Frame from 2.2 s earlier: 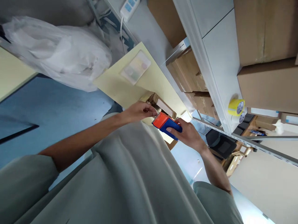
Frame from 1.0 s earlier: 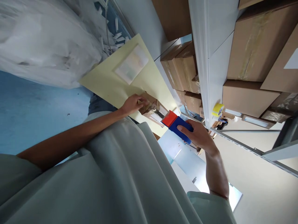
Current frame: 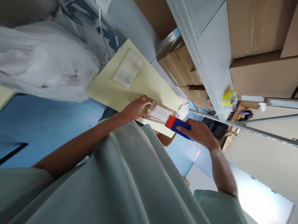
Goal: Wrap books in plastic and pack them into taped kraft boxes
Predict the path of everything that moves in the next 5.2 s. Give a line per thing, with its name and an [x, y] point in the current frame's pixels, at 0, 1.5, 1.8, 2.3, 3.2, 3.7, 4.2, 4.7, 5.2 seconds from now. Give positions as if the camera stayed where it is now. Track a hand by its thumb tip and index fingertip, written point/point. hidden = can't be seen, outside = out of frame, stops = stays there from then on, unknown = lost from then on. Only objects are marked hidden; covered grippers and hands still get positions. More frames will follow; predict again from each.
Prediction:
orange and blue tape dispenser: [178, 126] [184, 130] [180, 128] [177, 126] [181, 118] [227, 73] [219, 72] stops
small kraft box with white labels: [158, 113] [158, 114] [157, 113] [154, 111] [164, 114] [172, 121] [172, 121] [165, 116] [171, 112]
left hand: [148, 113]/[152, 106] [151, 103]/[148, 102] [148, 102]/[146, 102] [145, 101]/[143, 100] [157, 98]/[155, 94] [228, 93]/[233, 90] [164, 92]/[165, 88] [150, 108]/[145, 107] [151, 101]/[152, 101]
right hand: [177, 126]/[185, 129] [184, 130]/[185, 132] [180, 129]/[181, 130] [177, 127]/[178, 128] [180, 119]/[182, 120] [222, 83]/[225, 77] [203, 101]/[207, 94] [168, 117]/[169, 118] [177, 117]/[172, 117]

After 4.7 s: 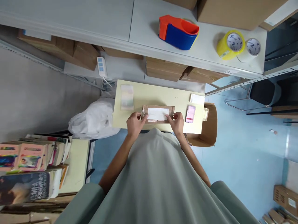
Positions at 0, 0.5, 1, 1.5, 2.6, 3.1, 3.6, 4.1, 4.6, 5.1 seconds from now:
small kraft box with white labels: [158, 114] [159, 108] [159, 110] [160, 108] [160, 108] [163, 109] [163, 109] [163, 109] [163, 109] [158, 109]
plastic-wrapped pastel book: [127, 97] [127, 97] [127, 97] [127, 97] [127, 97] [127, 97] [127, 96] [129, 95] [147, 99] [162, 95]
left hand: [146, 115]/[143, 116] [142, 109]/[143, 108] [141, 118]/[144, 115] [143, 103]/[143, 99] [142, 106]/[142, 106] [135, 102]/[135, 104] [130, 101]/[121, 99] [127, 96]/[123, 98] [144, 104]/[141, 104] [149, 108]/[151, 105]
right hand: [168, 114]/[173, 114] [175, 109]/[174, 111] [173, 119]/[172, 120] [176, 103]/[173, 104] [177, 105]/[176, 111] [182, 106]/[180, 110] [187, 114]/[187, 115] [184, 108]/[183, 109] [157, 106]/[158, 101] [174, 104]/[172, 100]

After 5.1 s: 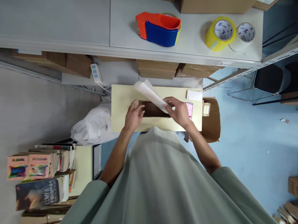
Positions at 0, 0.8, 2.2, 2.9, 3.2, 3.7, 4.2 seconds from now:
plastic-wrapped pastel book: [152, 96] [151, 112] [153, 108] hidden hidden hidden hidden
left hand: [143, 111]/[144, 107] [143, 117]/[137, 101] [144, 111]/[141, 100] [142, 110]/[146, 105] [141, 110]/[144, 102] [131, 77]/[133, 68] [107, 63]/[110, 51]
right hand: [165, 105]/[162, 101] [162, 112]/[156, 109] [168, 109]/[171, 101] [168, 110]/[167, 109] [169, 109]/[167, 109] [164, 54]/[164, 46] [156, 39]/[166, 21]

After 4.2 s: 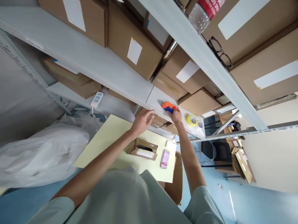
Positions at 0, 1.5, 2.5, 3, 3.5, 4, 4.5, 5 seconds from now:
orange and blue tape dispenser: [170, 108] [149, 145] [149, 152] [141, 147] [143, 148] [143, 149] [145, 150] [156, 151]
small kraft box with white labels: [144, 149] [144, 149] [146, 149] [147, 149] [147, 149] [148, 151] [147, 151] [150, 152]
left hand: [153, 116]/[156, 112] [134, 149]/[137, 143] [127, 143]/[127, 148] [133, 144]/[134, 147] [133, 145]/[134, 146] [133, 148]/[134, 144] [140, 153]/[143, 145] [137, 151]/[142, 142]
right hand: [168, 111]/[173, 108] [151, 153]/[153, 146] [145, 151]/[157, 155] [139, 146]/[149, 149] [140, 149]/[150, 151] [141, 148]/[150, 151] [141, 150]/[152, 152] [153, 150]/[162, 153]

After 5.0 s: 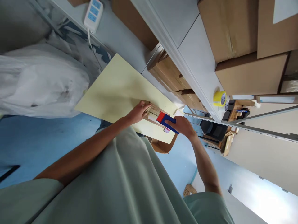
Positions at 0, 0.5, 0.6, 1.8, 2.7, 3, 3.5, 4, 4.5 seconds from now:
orange and blue tape dispenser: [168, 121] [165, 121] [165, 121] [182, 136] [163, 126] [163, 125] [166, 120] [149, 126] [151, 129]
small kraft box with white labels: [155, 114] [154, 113] [153, 114] [144, 112] [140, 114] [140, 113] [142, 111] [133, 105] [130, 103]
left hand: [146, 113]/[152, 105] [147, 113]/[147, 103] [149, 110]/[146, 106] [142, 104]/[141, 104] [138, 107]/[136, 107] [138, 107]/[136, 107] [136, 106]/[135, 105] [108, 109]/[107, 98] [136, 91]/[124, 79]
right hand: [166, 120]/[173, 126] [164, 121]/[166, 121] [164, 121]/[165, 119] [181, 135]/[183, 140] [162, 128]/[161, 128] [157, 128]/[158, 126] [167, 119]/[164, 124] [149, 127]/[146, 128] [149, 133]/[150, 130]

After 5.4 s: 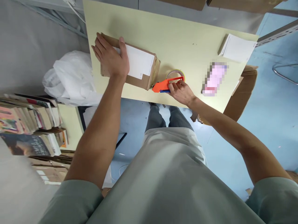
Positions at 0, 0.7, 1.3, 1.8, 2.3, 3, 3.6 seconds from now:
orange and blue tape dispenser: [169, 85] [153, 90] [170, 81] [171, 77] [152, 87] [165, 70] [164, 59]
small kraft box with white labels: [131, 62] [128, 65] [133, 67] [133, 69] [126, 71] [127, 73] [129, 74]
left hand: [121, 43]/[98, 34] [131, 41]/[123, 30] [138, 45]/[128, 37] [150, 56]/[140, 36] [143, 62]/[123, 35] [148, 71]/[136, 47] [152, 76]/[133, 46]
right hand: [165, 90]/[168, 85] [157, 93]/[153, 90] [174, 86]/[172, 82] [175, 81]/[170, 76] [159, 89]/[152, 86] [168, 74]/[164, 70] [169, 64]/[162, 59]

